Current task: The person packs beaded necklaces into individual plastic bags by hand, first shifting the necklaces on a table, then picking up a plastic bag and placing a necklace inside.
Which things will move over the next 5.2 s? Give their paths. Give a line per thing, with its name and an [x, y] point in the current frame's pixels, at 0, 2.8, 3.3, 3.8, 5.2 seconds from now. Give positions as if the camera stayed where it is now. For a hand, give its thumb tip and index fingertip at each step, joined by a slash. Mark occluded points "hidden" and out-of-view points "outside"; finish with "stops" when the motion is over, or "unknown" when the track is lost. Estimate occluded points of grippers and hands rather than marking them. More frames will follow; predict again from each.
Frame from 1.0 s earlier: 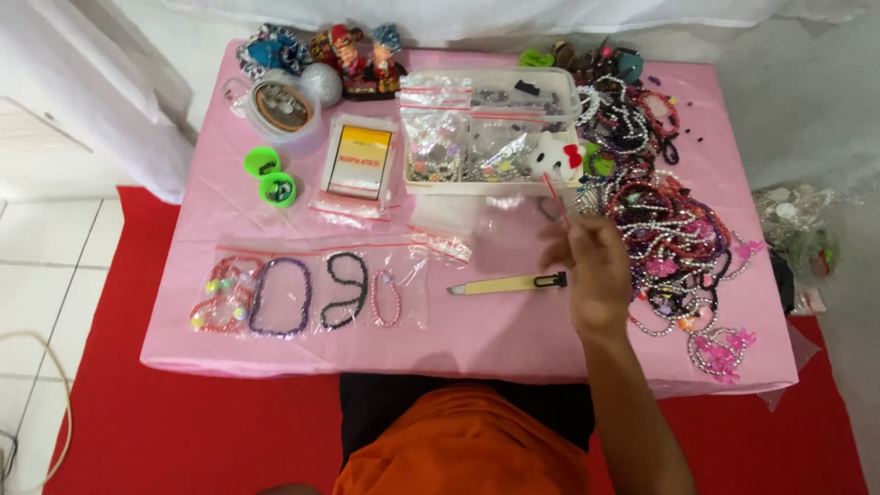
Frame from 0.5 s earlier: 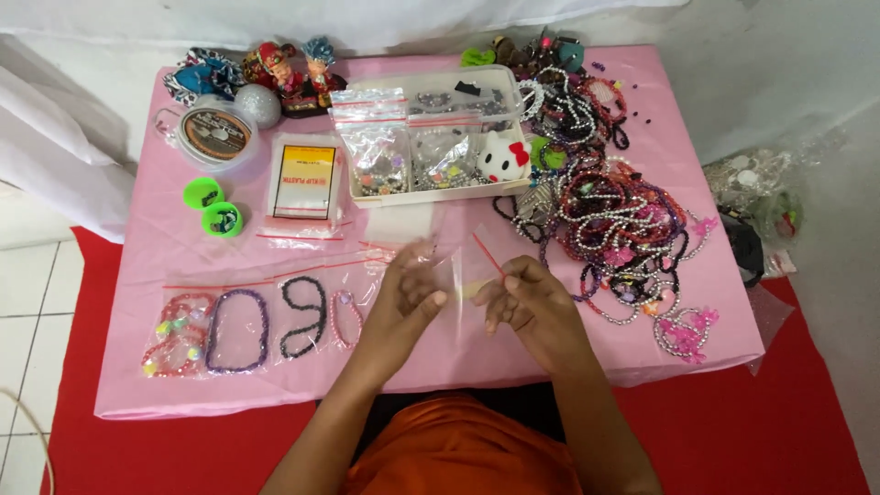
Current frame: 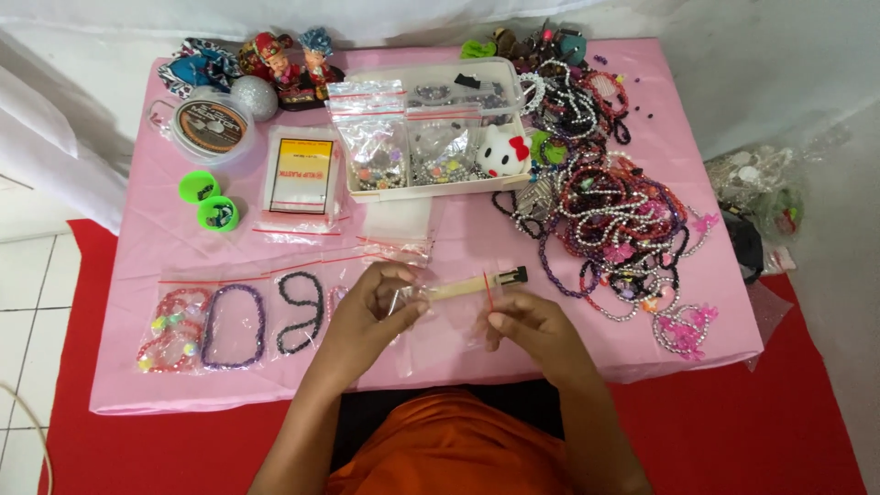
clear zip bag with red seal: [448, 316] [488, 278] [487, 275] [489, 271] [458, 295]
right hand: [495, 316]/[488, 311] [526, 279]/[516, 288] [526, 279]/[516, 286] [525, 276]/[515, 283] [507, 301]/[503, 303]

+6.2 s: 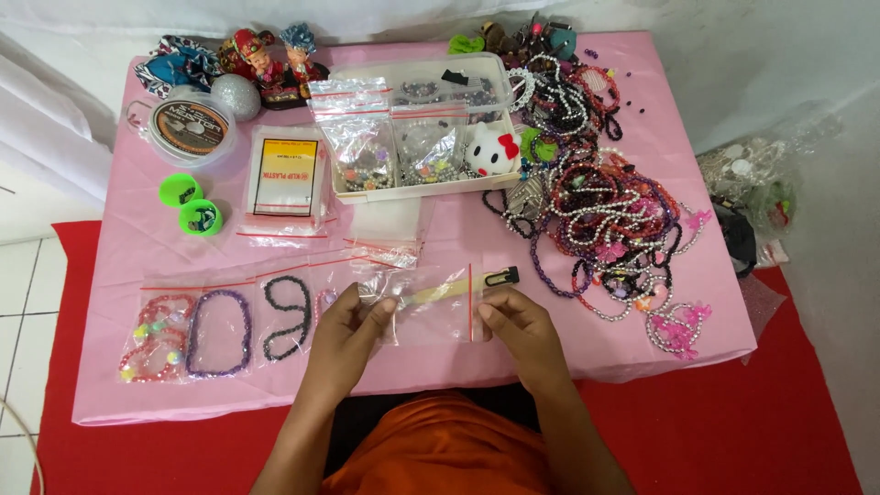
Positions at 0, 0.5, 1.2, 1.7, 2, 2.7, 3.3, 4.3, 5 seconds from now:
clear zip bag with red seal: [435, 305] [422, 306] [443, 224] [439, 211] [429, 215] [440, 204] [443, 215] [422, 203] [437, 236]
left hand: [391, 306]/[389, 314] [464, 353]/[441, 264] [450, 255]/[445, 240] [420, 218]/[412, 207] [416, 224]/[410, 204] [410, 211]/[397, 183] [409, 209]/[421, 203] [371, 182]/[375, 182] [407, 222]/[415, 212]
right hand: [485, 307]/[478, 312] [451, 318]/[455, 316] [447, 263]/[454, 266] [469, 220]/[471, 229] [453, 238]/[448, 241] [474, 230]/[456, 220] [470, 231]/[467, 187] [452, 245]/[452, 191] [460, 230]/[457, 225]

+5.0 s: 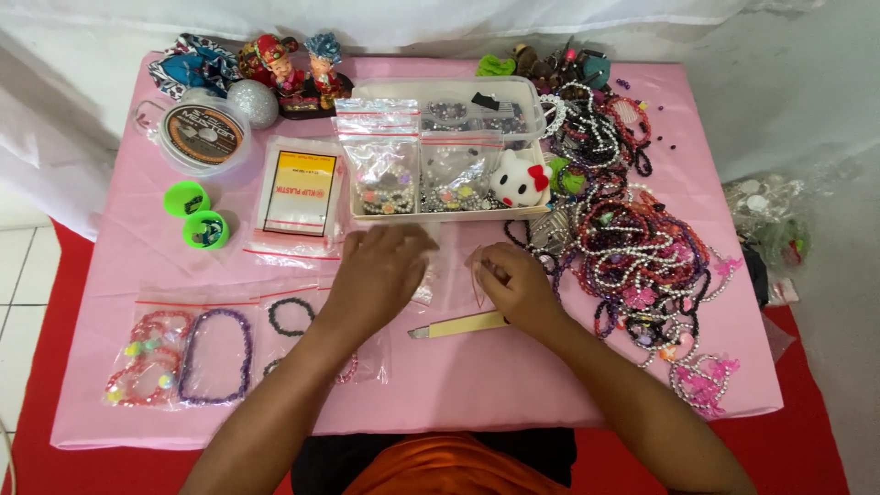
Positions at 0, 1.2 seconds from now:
clear zip bag with red seal: [452, 275] [450, 254]
left hand: [422, 259]/[431, 249] [420, 246]/[424, 230]
right hand: [476, 269]/[473, 264] [666, 218]/[697, 191]

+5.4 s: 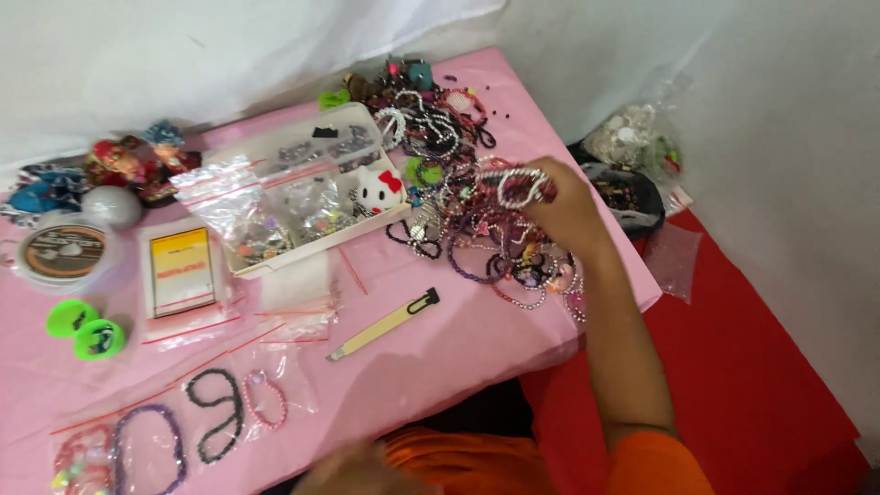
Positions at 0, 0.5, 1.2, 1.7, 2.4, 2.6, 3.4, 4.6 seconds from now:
tangled bunch of red and silver bead necklaces: [514, 199] [503, 209] [489, 214] [541, 174] [479, 203] [479, 203] [479, 203] [482, 212]
red bracelet with yellow beads: hidden hidden hidden hidden hidden hidden [554, 168] [514, 198]
right hand: [518, 207]/[519, 176] [515, 211]/[501, 184] [518, 225]/[503, 192] [564, 149]/[555, 127] [519, 241]/[513, 215] [518, 262]/[515, 229] [577, 159]/[577, 145] [521, 217]/[520, 201]

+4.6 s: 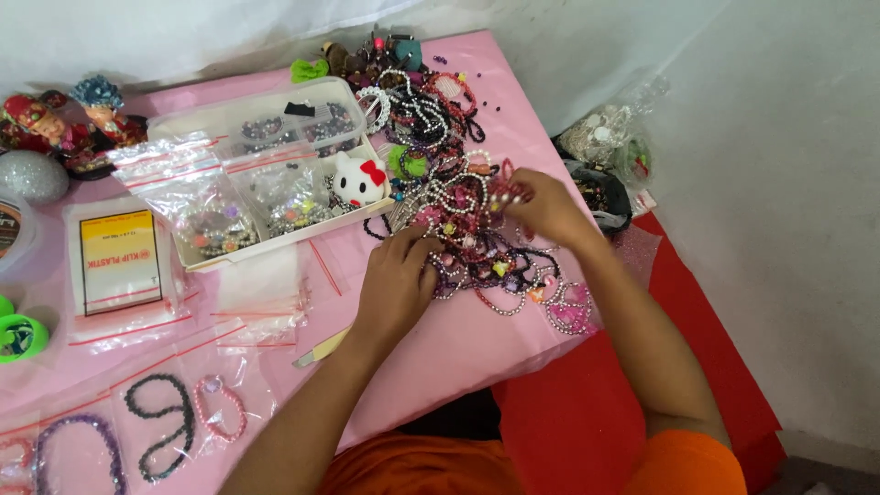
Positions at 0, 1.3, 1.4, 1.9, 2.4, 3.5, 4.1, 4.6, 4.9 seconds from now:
black bead loop with orange charm: hidden hidden hidden [493, 179] [503, 162] [292, 300] [297, 295] [296, 264] [310, 245]
tangled bunch of red and silver bead necklaces: [467, 206] [485, 232] stops
left hand: [429, 262]/[440, 250] [413, 266]/[421, 228] [414, 266]/[422, 229] [415, 265]/[424, 228] [421, 250]/[421, 210] [278, 306]/[273, 284] [282, 292]/[281, 277] [220, 269]/[224, 250] [195, 358]/[203, 340]
right hand: [509, 216]/[508, 198] [510, 204]/[489, 210] [517, 192]/[497, 198] [499, 189]/[505, 182] [518, 136]/[519, 125] [316, 283]/[304, 283] [319, 277]/[306, 277] [326, 254]/[311, 257] [349, 224]/[329, 234]

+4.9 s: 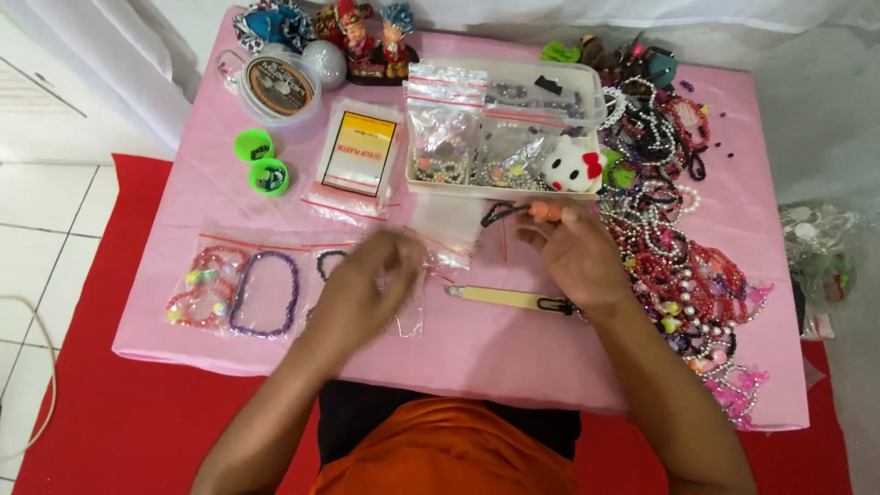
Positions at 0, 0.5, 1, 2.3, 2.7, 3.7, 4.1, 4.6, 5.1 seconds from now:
clear zip bag with red seal: [481, 237] [481, 237] [481, 237] [491, 253] [484, 256] [466, 269] [476, 265] [481, 262] [463, 254]
black bead loop with orange charm: [523, 213] [540, 217] [535, 244] [522, 228] [519, 228] [553, 216] [535, 204] [510, 212] [507, 214]
left hand: [416, 262]/[421, 250] [401, 323]/[399, 306] [466, 288]/[471, 247] [485, 248]/[494, 230] [480, 261]/[480, 249] [493, 271]/[489, 264] [482, 250]/[500, 252] [493, 259]/[476, 251] [489, 255]/[492, 249]
right hand: [567, 210]/[544, 210] [577, 212]/[557, 216] [560, 230]/[547, 238] [515, 247]/[508, 234] [510, 245]/[503, 236] [579, 198]/[561, 175] [576, 182]/[552, 171] [533, 190]/[523, 176] [527, 191]/[508, 197]

